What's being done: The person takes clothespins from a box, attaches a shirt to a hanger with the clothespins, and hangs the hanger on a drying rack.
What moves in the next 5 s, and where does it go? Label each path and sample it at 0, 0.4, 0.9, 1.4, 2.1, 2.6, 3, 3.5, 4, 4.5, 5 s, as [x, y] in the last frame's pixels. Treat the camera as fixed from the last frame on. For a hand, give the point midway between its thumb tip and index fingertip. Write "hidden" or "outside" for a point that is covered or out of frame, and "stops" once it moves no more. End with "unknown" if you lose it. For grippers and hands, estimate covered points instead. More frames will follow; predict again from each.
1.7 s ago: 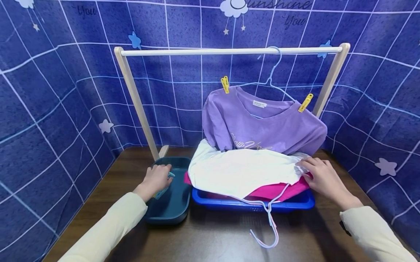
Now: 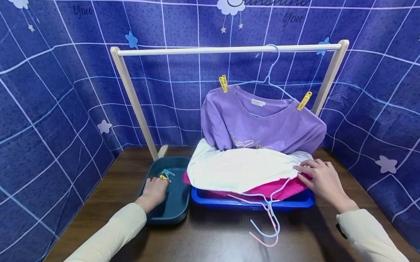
white T-shirt on a blue hanger: [246, 168] [245, 167] [245, 165] [244, 162] stops
light blue clothespin: hidden hidden hidden hidden [170, 180] [174, 168] [183, 155] [195, 151] [207, 154] [214, 156] [216, 158]
left hand: [163, 188] [164, 186] [164, 190] [163, 191] [167, 176] [171, 164] [179, 156] [187, 150] [198, 152] [205, 156] [207, 157]
right hand: [292, 172] [294, 170] [294, 166] [294, 163] [292, 158] [290, 156] stops

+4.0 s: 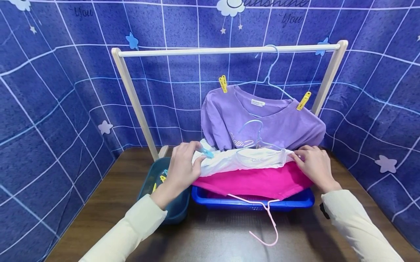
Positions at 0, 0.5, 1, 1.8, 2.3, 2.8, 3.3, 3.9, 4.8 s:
light blue clothespin: [207, 154] [214, 156] [216, 158] [216, 161] [216, 159] stops
left hand: [198, 152] [205, 156] [207, 157] [207, 159] [209, 157] [201, 157] [181, 158] [171, 170] [169, 176]

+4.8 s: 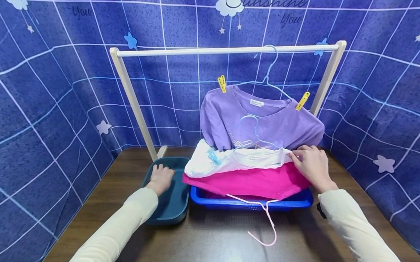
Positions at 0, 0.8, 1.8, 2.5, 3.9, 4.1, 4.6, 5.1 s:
white T-shirt on a blue hanger: [243, 159] [243, 160] [244, 160] [245, 160] [246, 160] [246, 160] [248, 160] [259, 158]
yellow clothespin: hidden hidden hidden [174, 165] [200, 141] [208, 143] [228, 149] [252, 159]
left hand: [168, 176] [166, 182] [166, 180] [172, 167] [198, 142] [206, 143] [227, 151] [251, 160]
right hand: [286, 154] [286, 154] [288, 155] [295, 155] [299, 155] stops

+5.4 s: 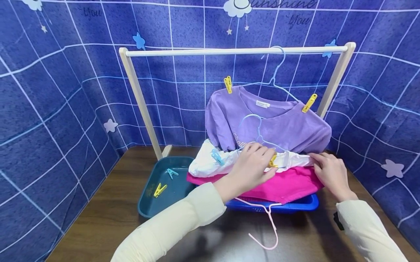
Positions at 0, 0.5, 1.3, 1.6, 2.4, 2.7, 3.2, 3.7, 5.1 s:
white T-shirt on a blue hanger: [236, 159] [247, 160] [249, 160] [250, 160] [250, 160] [250, 160] [249, 158] [247, 159] [252, 161]
yellow clothespin: [272, 162] [293, 158] [301, 147] [302, 148] [302, 150] [300, 150] [297, 151] stops
left hand: [270, 162] [290, 159] [296, 149] [296, 148] [296, 152] [294, 152] [287, 151] [285, 153] [211, 148]

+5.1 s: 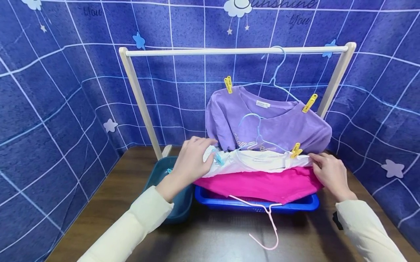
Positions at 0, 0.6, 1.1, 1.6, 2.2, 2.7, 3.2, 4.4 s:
white T-shirt on a blue hanger: [252, 161] [252, 161] [252, 161] [252, 160] [253, 154] [252, 144] [252, 138] [249, 129]
light blue clothespin: [219, 158] [219, 158] [219, 158] [216, 156] [215, 142] [214, 126] [214, 114] [212, 89]
yellow clothespin: [296, 151] [296, 151] [296, 151] [296, 151] [298, 145] [297, 133] [298, 124] [298, 105]
left hand: [211, 149] [203, 165] [202, 167] [199, 166] [195, 151] [194, 135] [194, 122] [191, 95]
right hand: [307, 158] [307, 158] [307, 158] [308, 159] [310, 154] [311, 144] [312, 137] [312, 121]

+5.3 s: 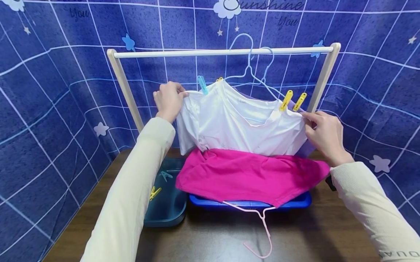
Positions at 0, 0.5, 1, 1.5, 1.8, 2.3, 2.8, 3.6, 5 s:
light blue clothespin: [203, 85] [203, 92] [206, 94] [209, 93] stops
yellow clothespin: [286, 101] [284, 106] stops
left hand: [182, 91] [183, 98] [185, 104] [178, 113] [170, 126] [165, 152] [161, 176] [159, 188] [159, 189]
right hand: [301, 117] [299, 122] [299, 126] [306, 131] [311, 139] [302, 164] [298, 182] [299, 191] [297, 186]

